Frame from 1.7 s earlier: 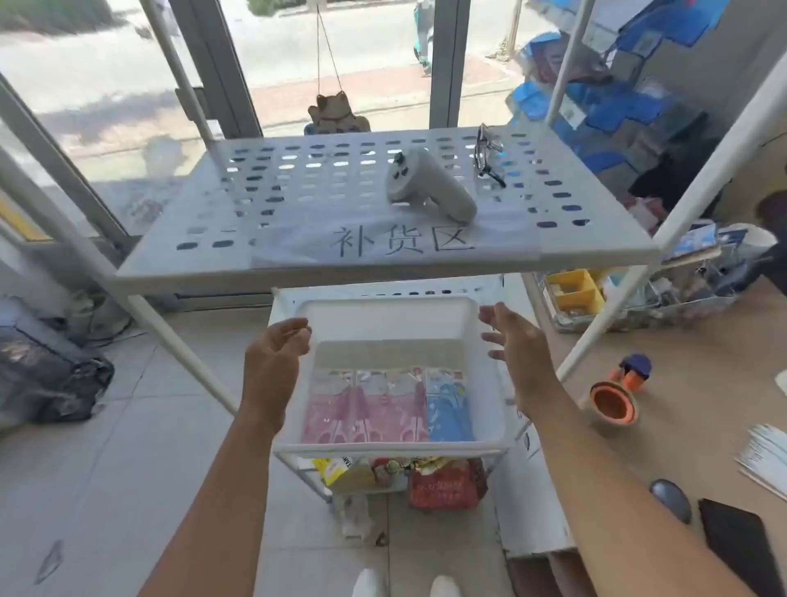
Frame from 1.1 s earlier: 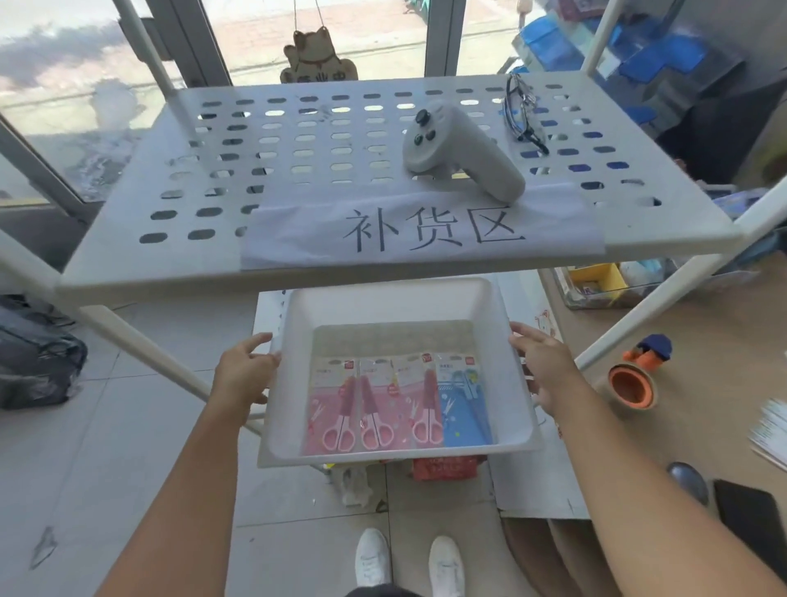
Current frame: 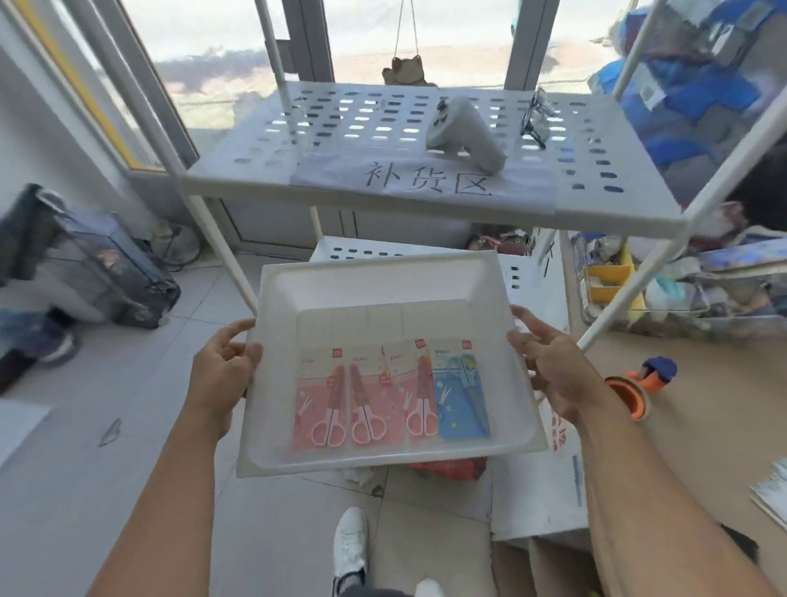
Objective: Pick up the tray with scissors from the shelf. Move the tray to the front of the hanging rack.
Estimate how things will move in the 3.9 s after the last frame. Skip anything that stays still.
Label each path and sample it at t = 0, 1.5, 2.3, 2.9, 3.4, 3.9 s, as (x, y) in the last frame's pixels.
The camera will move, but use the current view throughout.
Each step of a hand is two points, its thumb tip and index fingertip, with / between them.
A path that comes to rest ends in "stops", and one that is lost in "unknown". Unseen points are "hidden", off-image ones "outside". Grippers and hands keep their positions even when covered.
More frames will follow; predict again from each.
right hand: (511, 329)/(506, 304) outside unknown

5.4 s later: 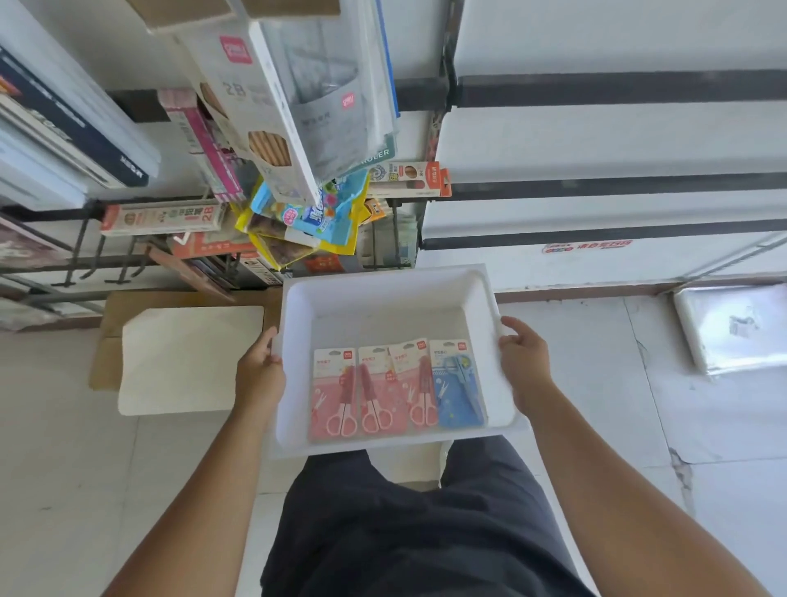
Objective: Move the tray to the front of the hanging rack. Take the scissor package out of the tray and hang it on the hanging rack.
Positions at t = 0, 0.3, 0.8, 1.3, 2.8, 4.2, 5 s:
pink scissors package: (334, 393) (334, 393) (334, 393) (339, 390) (365, 232) hidden hidden
blue scissors package: (456, 383) (456, 383) (456, 383) (438, 382) (511, 186) hidden hidden
left hand: (274, 355)/(273, 326) (283, 354)/(292, 337) (354, 403)/(347, 368) (362, 379)/(325, 348) (336, 224)/(326, 178) unknown
right hand: (513, 346)/(502, 321) (495, 338)/(485, 315) (443, 388)/(459, 364) (430, 391)/(455, 355) (521, 196)/(562, 144) unknown

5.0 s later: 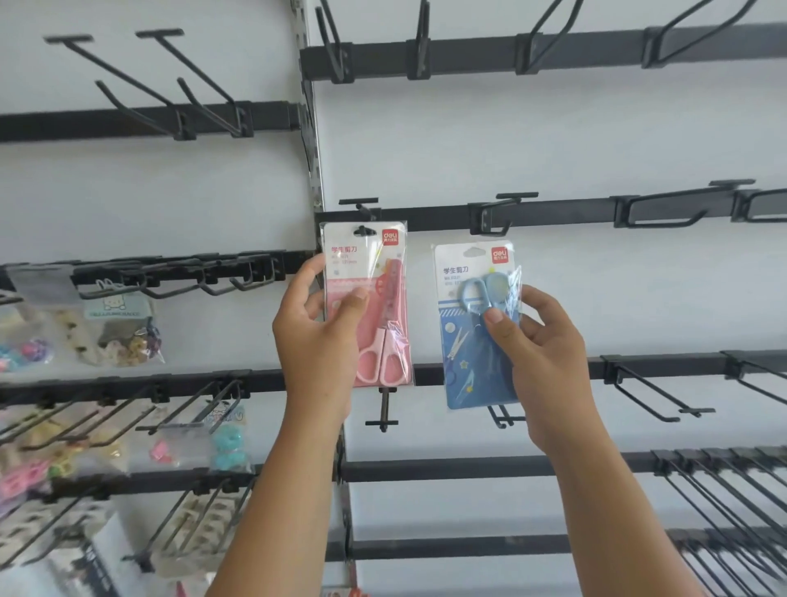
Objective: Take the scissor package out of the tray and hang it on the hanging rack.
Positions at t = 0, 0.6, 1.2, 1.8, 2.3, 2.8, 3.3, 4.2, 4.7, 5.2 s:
blue scissors package: (478, 324) (491, 321) (505, 294) (508, 304) (485, 291) stops
left hand: (361, 293)/(339, 254) (369, 298)/(342, 255) (352, 302)/(341, 261) (354, 302)/(336, 263) (350, 310)/(364, 288) (339, 375)/(338, 361) (280, 505)/(287, 492) outside outside outside
right hand: (491, 309)/(499, 291) (508, 305)/(518, 291) (521, 279)/(523, 263) (526, 278)/(526, 271) (524, 296)/(539, 273) (487, 366)/(487, 335) (393, 499)/(390, 477) outside outside outside

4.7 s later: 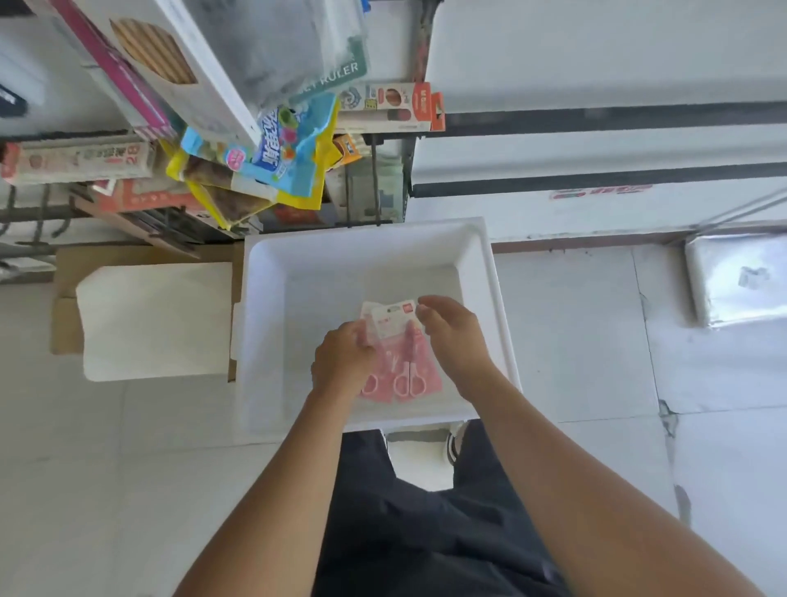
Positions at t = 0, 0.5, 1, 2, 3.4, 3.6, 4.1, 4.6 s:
pink scissors package: (379, 353) (381, 363) (337, 329) (296, 315) hidden hidden hidden hidden
pink scissors package: (407, 350) (402, 339) (400, 329) (421, 293) hidden hidden hidden hidden
left hand: (369, 342)/(368, 332) (379, 343)/(370, 327) (331, 324)/(317, 311) (298, 305)/(280, 278) unknown
right hand: (423, 308)/(417, 301) (422, 323)/(433, 309) (386, 352)/(420, 321) (419, 313)/(424, 286) unknown

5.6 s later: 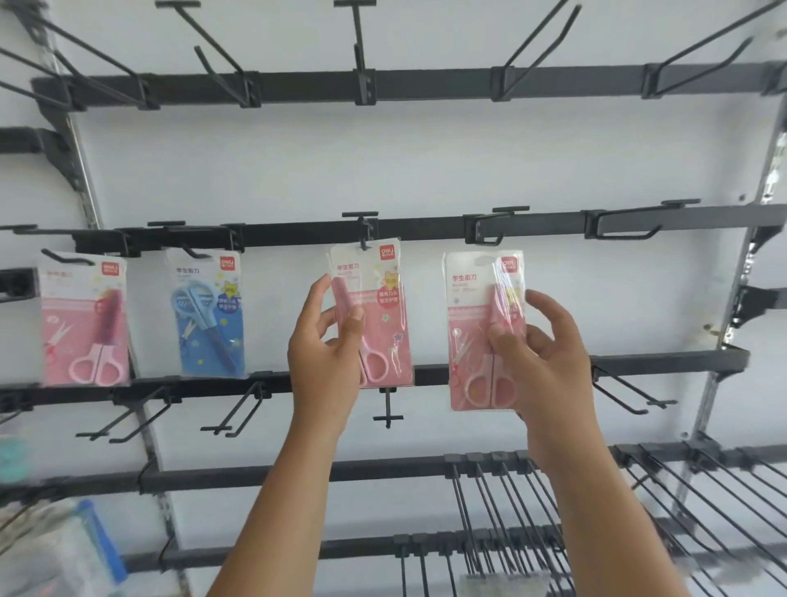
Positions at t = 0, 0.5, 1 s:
pink scissors package: (484, 330) (499, 293) (487, 306)
right hand: (496, 321)/(520, 289) (513, 290)/(528, 255) (503, 297)/(522, 275)

